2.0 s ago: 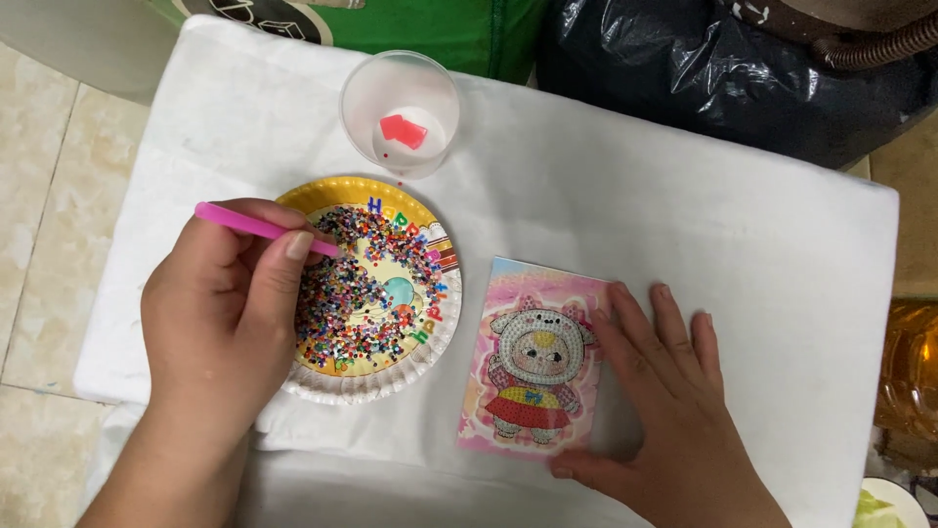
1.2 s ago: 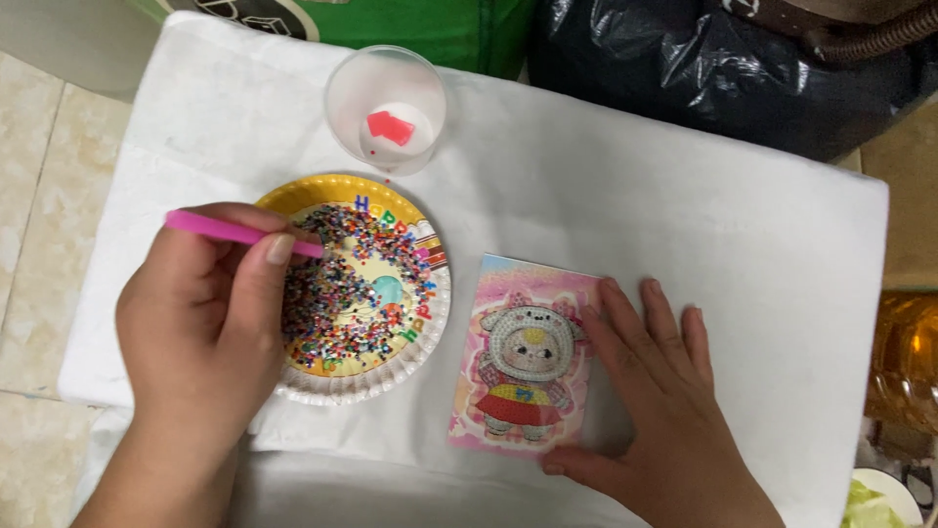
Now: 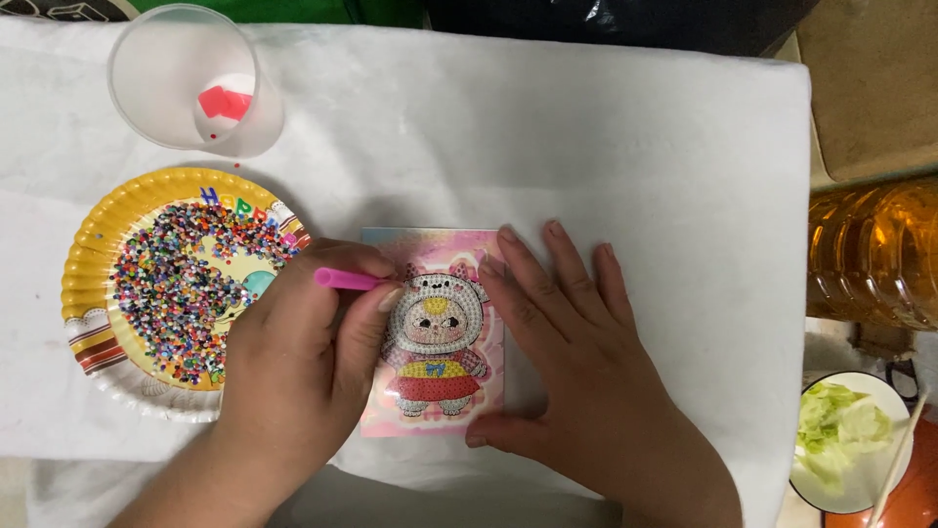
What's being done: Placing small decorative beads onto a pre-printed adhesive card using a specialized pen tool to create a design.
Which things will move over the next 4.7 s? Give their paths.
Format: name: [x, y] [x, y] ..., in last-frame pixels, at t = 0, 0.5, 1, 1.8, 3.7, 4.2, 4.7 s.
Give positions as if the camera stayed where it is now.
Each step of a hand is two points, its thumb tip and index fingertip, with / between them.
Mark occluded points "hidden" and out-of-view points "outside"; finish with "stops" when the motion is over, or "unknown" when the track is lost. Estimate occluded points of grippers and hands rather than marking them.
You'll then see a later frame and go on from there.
pink applicator pen: [356, 280] [360, 281] [356, 281] [314, 291] hidden hidden [97, 252]
left hand: [380, 290]/[378, 274] [382, 290]/[381, 275] [377, 293]/[379, 275] [339, 294]/[341, 275] unknown

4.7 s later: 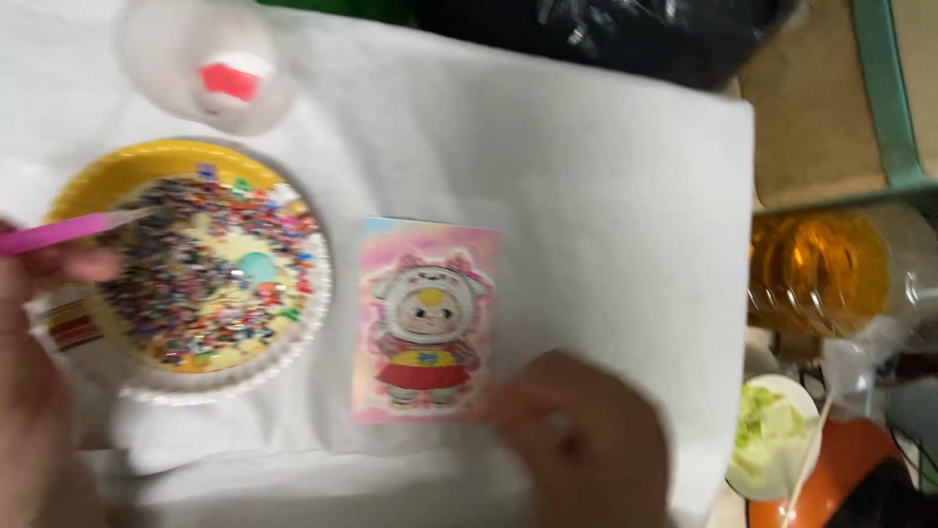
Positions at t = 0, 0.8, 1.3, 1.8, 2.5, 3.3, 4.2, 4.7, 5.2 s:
pink applicator pen: [66, 230] [185, 280] outside [92, 231] [138, 231] [148, 234] [131, 237] [64, 241] outside
left hand: [11, 253]/[96, 273] [211, 278]/[227, 279] outside/[83, 234] [124, 226]/[162, 226] [160, 236]/[183, 226] [174, 236]/[189, 222] [108, 223]/[157, 226] [37, 222]/[88, 233] [93, 245]/[105, 233]
right hand: [511, 416]/[489, 416] [516, 320]/[498, 245] [513, 325]/[497, 248] [512, 326]/[496, 249] [510, 330]/[496, 249] [507, 331]/[495, 250] [494, 327]/[489, 252] [496, 328]/[487, 264] [491, 329]/[483, 265]

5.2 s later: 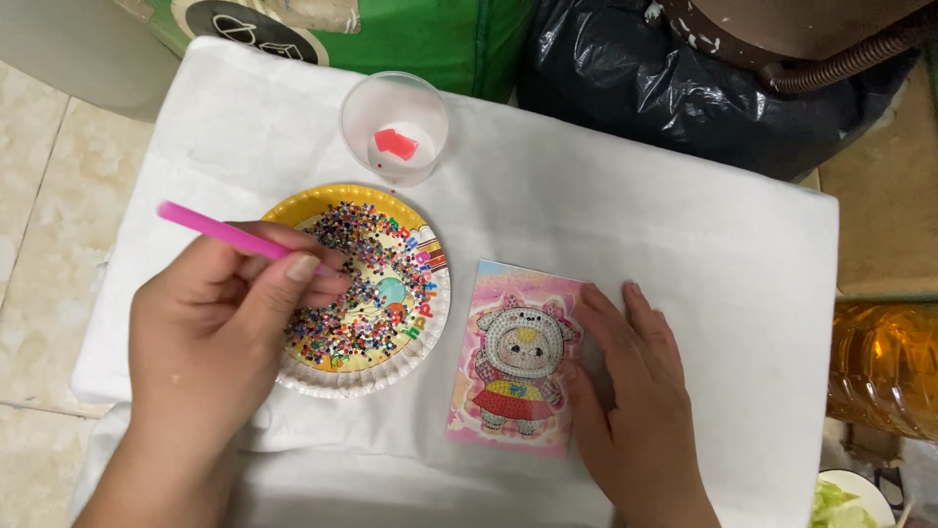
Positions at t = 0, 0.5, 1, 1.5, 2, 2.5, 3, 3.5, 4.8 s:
pink applicator pen: [249, 242] [349, 287] [319, 276] [295, 268] [316, 279] [312, 277] [478, 301] [487, 296] [494, 296]
left hand: [304, 256]/[311, 248] [378, 298]/[384, 292] [350, 298]/[342, 282] [313, 282]/[315, 283] [335, 301]/[325, 308] [333, 297]/[325, 301] [500, 322]/[489, 298] [506, 314]/[496, 292] [512, 312]/[502, 296]
right hand: [579, 366]/[578, 309] [578, 369]/[578, 308] [576, 368]/[578, 308] [576, 366]/[576, 306] [576, 365]/[576, 306] [575, 364]/[576, 304] [591, 358]/[589, 307] stops

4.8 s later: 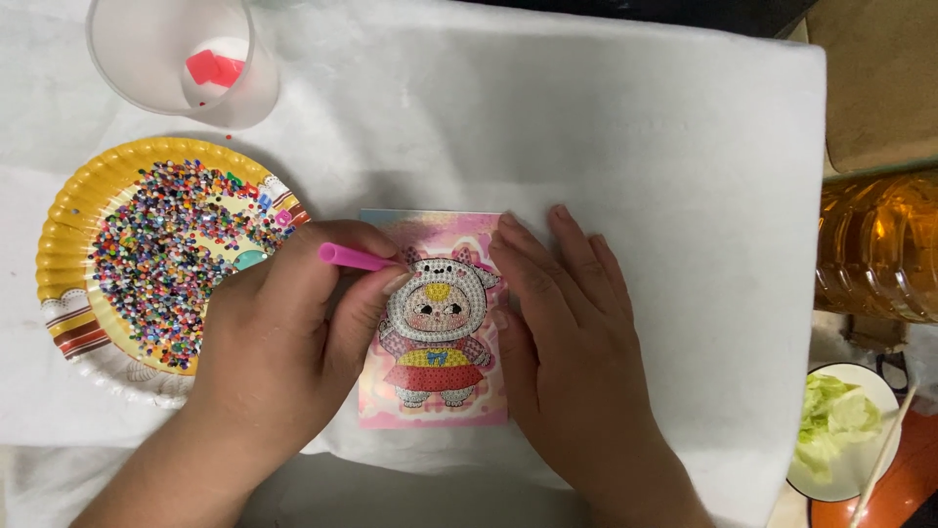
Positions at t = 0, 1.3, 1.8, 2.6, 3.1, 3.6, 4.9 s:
pink applicator pen: [362, 260] [58, 269] [53, 265] [89, 273] [41, 263] [16, 271] [321, 270]
left hand: [390, 276]/[375, 257] [109, 284]/[100, 279] [93, 281]/[93, 275] [120, 286]/[130, 286] [76, 273]/[91, 265] [49, 285]/[55, 296] [359, 291]/[342, 279]

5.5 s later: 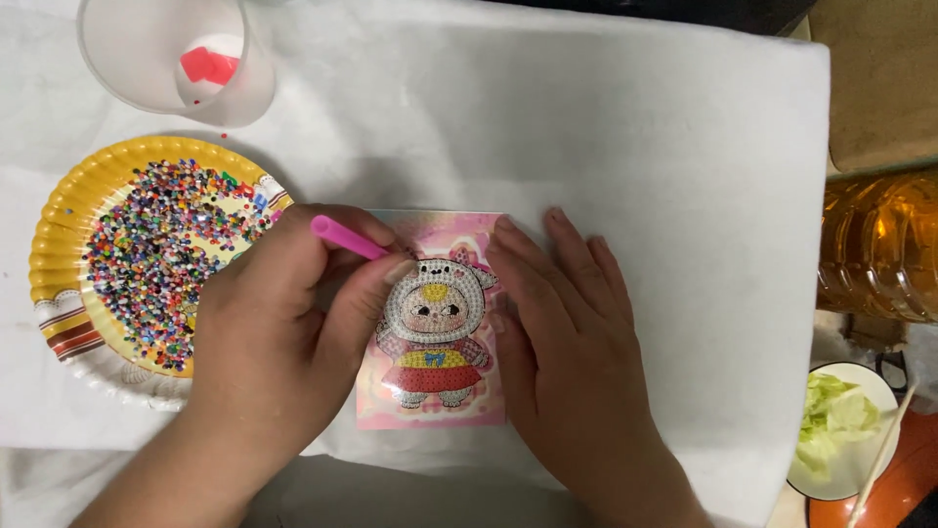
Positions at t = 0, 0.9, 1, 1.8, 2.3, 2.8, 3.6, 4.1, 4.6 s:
pink applicator pen: [358, 242] [33, 266] outside outside [103, 212] [83, 233] [116, 231] [53, 229] [177, 274]
left hand: [394, 262]/[381, 247] outside outside [54, 216]/[30, 204] [146, 224]/[148, 217] [128, 250]/[118, 226] [136, 250]/[154, 240] [106, 243]/[115, 232] [214, 301]/[233, 302]

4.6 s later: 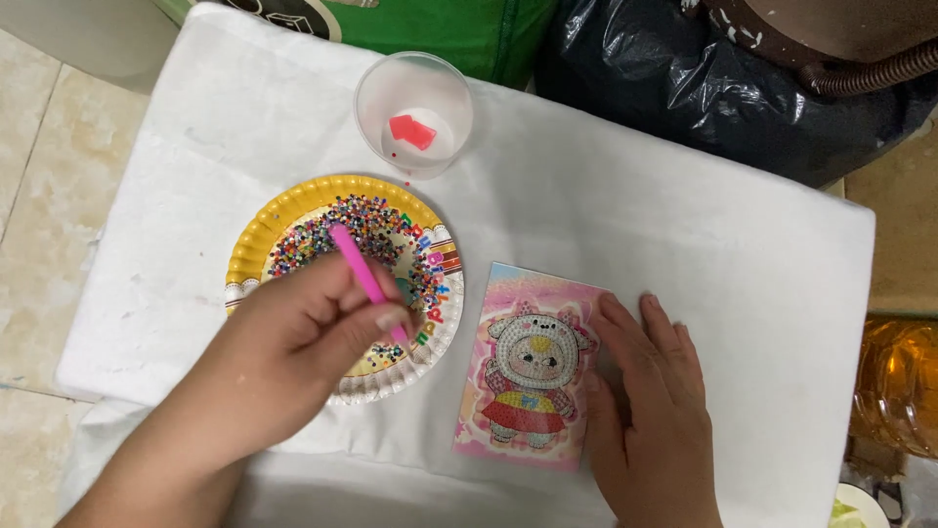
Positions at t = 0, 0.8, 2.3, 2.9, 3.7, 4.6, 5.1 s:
pink applicator pen: [369, 285] [268, 244] [340, 274] [352, 287] [510, 302] [523, 311] [543, 310]
left hand: [393, 312]/[402, 316] [295, 272]/[310, 276] [368, 298]/[369, 298] [384, 316]/[376, 312] [535, 318]/[533, 312] [553, 326]/[553, 315] [571, 322]/[569, 316]

